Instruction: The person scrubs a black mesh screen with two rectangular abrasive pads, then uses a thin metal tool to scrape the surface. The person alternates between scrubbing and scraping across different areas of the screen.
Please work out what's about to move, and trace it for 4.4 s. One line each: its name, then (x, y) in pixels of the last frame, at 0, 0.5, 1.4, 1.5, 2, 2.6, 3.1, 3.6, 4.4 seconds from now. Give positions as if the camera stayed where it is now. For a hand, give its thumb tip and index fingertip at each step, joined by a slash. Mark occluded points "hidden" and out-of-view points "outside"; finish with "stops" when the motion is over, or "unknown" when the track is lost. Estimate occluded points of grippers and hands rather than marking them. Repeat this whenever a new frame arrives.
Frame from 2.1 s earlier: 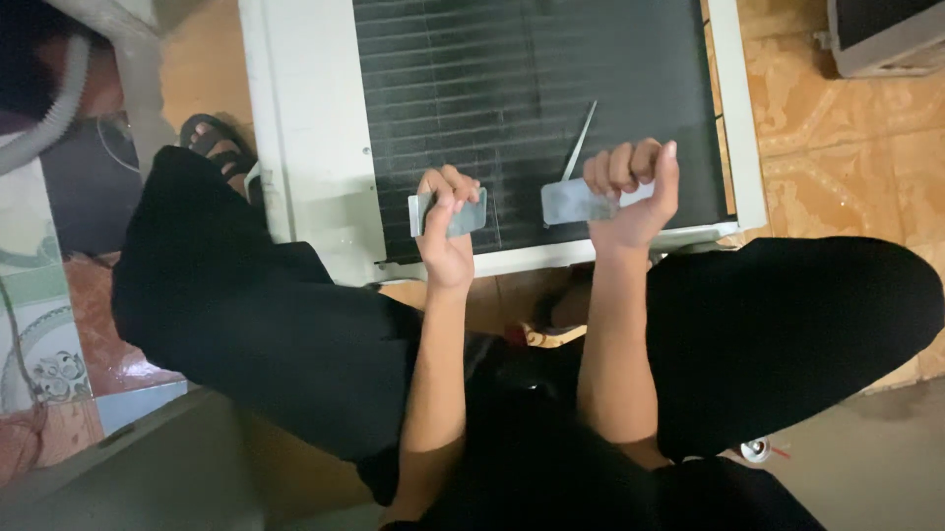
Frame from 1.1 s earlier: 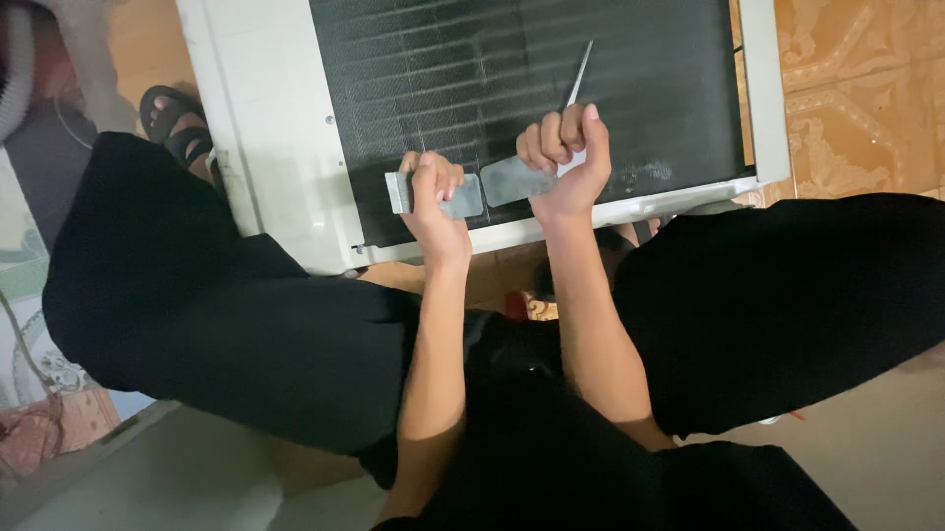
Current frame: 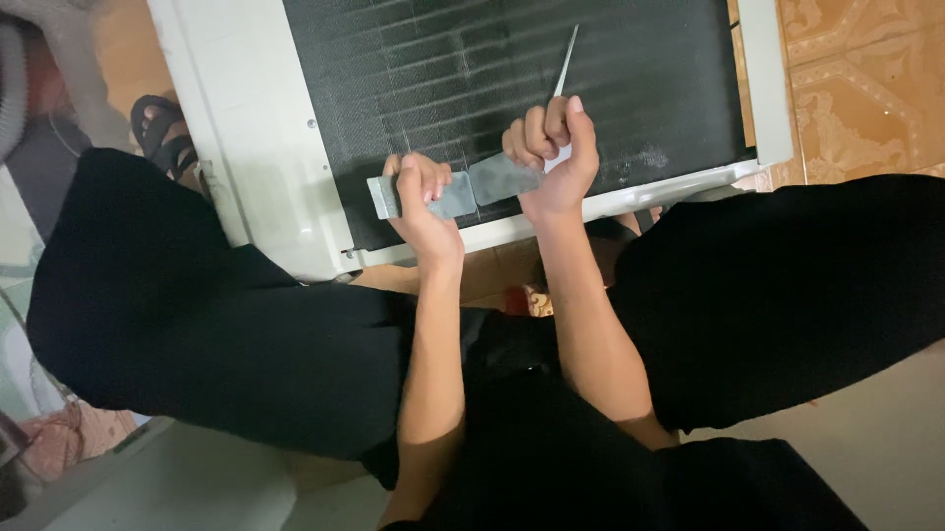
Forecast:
left hand: (408, 157)/(416, 189) (407, 163)/(417, 186) (417, 178)/(419, 191) (418, 176)/(419, 190) (428, 166)/(429, 199) (432, 175)/(437, 207) (428, 176)/(431, 207) (427, 171)/(433, 200) (426, 163)/(426, 197)
right hand: (578, 101)/(567, 148) (570, 105)/(564, 145) (565, 112)/(559, 152) (563, 114)/(559, 153) (569, 112)/(559, 163) (566, 120)/(559, 172) (570, 122)/(560, 174) (575, 114)/(555, 167) (575, 106)/(553, 156)

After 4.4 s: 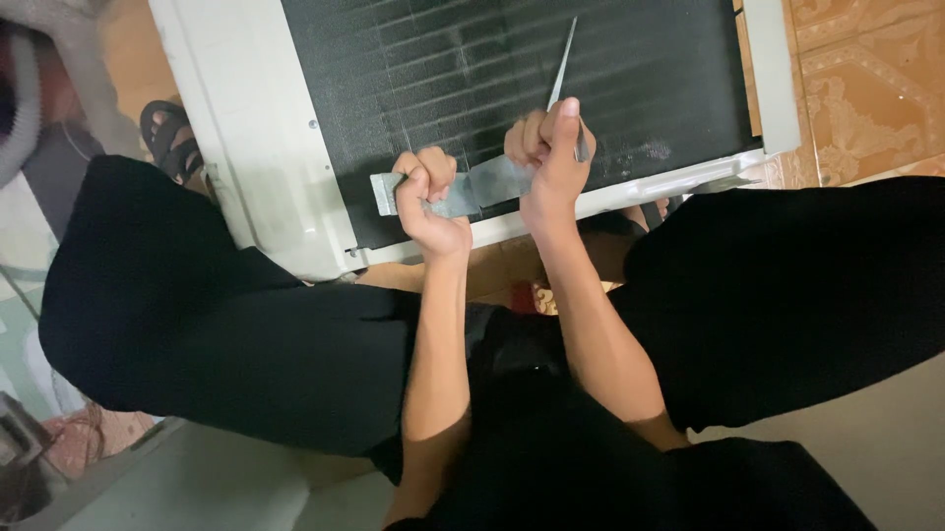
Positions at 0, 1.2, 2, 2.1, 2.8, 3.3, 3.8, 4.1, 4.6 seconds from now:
flat gray metal scraper: (424, 193) (418, 178) (418, 164) (418, 164) (394, 152) (376, 264) (437, 243) (444, 230) (432, 237)
flat gray metal scraper with white patch: (521, 170) (520, 152) (520, 145) (521, 144) (531, 136) (698, 210) (639, 200) (666, 287) (646, 230)
left hand: (425, 165)/(425, 199) (413, 158)/(412, 176) (412, 142)/(410, 161) (413, 142)/(411, 161) (380, 143)/(377, 162) (391, 225)/(401, 239) (434, 250)/(431, 252) (435, 227)/(438, 242) (416, 235)/(416, 252)
right hand: (577, 102)/(555, 154) (569, 85)/(550, 131) (571, 74)/(550, 121) (571, 73)/(550, 120) (598, 69)/(568, 116) (822, 227)/(759, 235) (640, 240)/(650, 227) (473, 294)/(458, 303) (494, 242)/(487, 250)

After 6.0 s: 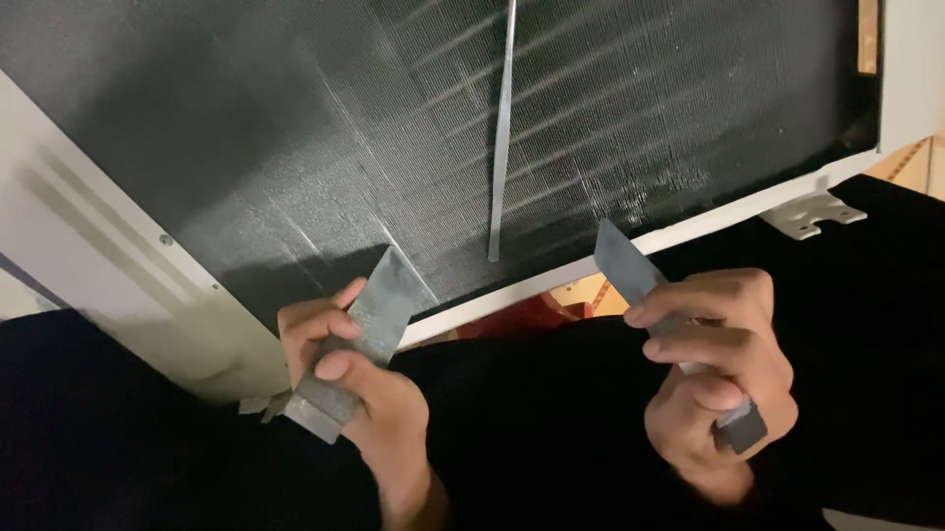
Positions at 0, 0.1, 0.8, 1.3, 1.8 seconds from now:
flat gray metal scraper: (357, 344) (363, 341) (357, 333) (361, 330) (371, 328)
left hand: (328, 348)/(357, 327) (332, 337)/(361, 322) (325, 325)/(362, 310) (310, 327)/(357, 309) (325, 316)/(365, 304)

